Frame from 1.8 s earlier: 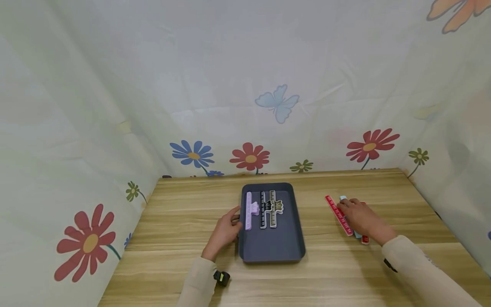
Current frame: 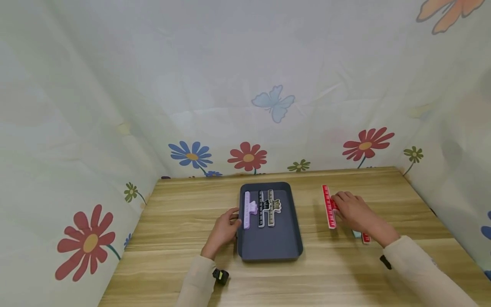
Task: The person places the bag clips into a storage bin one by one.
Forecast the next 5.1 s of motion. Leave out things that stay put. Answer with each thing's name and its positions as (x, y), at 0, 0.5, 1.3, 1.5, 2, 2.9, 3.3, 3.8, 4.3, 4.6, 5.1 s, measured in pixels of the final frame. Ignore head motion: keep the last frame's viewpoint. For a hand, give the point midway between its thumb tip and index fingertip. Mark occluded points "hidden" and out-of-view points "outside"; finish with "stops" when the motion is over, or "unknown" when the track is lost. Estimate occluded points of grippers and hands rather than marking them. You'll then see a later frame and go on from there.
red bag clip: (330, 206) (325, 202) (306, 198) (299, 199) (284, 202) (258, 220) (254, 226) (248, 233) stops
right hand: (325, 203) (320, 201) (302, 195) (296, 195) (281, 199) (256, 215) (251, 222) (246, 227) (245, 229) (245, 229) (246, 224)

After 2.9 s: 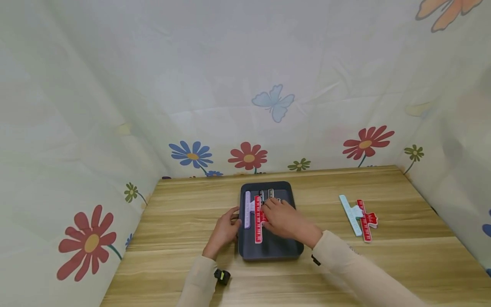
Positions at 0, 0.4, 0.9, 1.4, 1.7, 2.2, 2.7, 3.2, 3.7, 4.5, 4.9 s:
red bag clip: (259, 219) (255, 225) (249, 232) stops
right hand: (257, 215) (252, 221) (247, 227) (246, 228) (246, 228) (246, 224) (249, 215) (271, 205) (293, 203) (329, 209) (344, 212)

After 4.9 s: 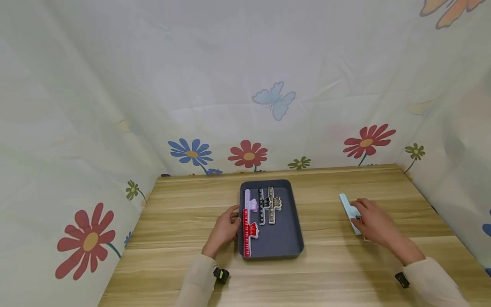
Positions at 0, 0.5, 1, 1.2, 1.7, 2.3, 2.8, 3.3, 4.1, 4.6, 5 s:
red bag clip: (367, 219) (367, 219) (366, 219) (366, 220) (366, 218) (368, 217) (364, 212) (354, 209) (329, 203) (315, 204) (305, 204)
right hand: (344, 210) (356, 212) (361, 215) (360, 215) (360, 216) (363, 214) (359, 211) (349, 208) (326, 202) (312, 202) (301, 201)

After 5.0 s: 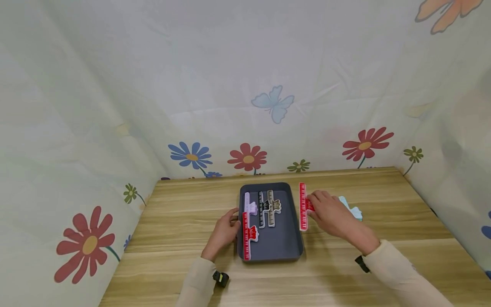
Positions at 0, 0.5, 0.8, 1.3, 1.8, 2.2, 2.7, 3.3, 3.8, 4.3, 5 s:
red bag clip: (305, 206) (288, 210) (281, 217) (272, 223) (265, 230) (262, 234) stops
right hand: (301, 204) (285, 208) (277, 213) (270, 219) (263, 225) (260, 228) (259, 231) (259, 230) (265, 222) (280, 214) (308, 211)

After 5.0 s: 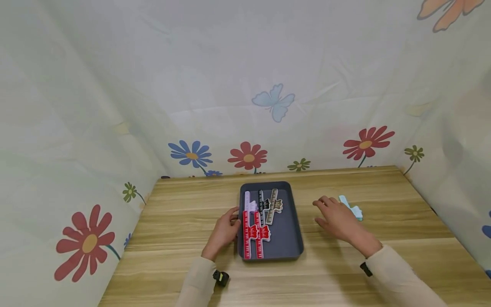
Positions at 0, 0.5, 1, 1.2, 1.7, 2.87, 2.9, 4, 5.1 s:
light blue bag clip: (352, 211) (352, 211) (353, 216) (352, 215) (350, 215) (348, 212) (348, 212) (337, 207) (318, 208)
right hand: (308, 210) (327, 208) (343, 209) (345, 212) (346, 211) (345, 209) (344, 208) (330, 205) (311, 205)

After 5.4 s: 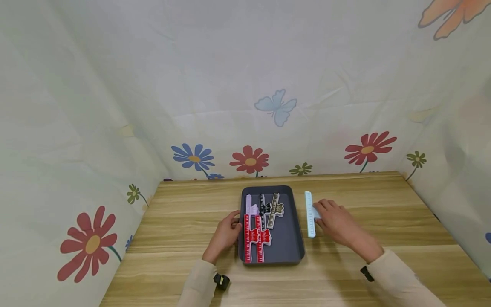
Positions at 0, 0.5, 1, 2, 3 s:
light blue bag clip: (311, 214) (306, 213) (297, 217) (282, 228) (276, 235)
right hand: (308, 211) (303, 210) (295, 214) (279, 222) (272, 230)

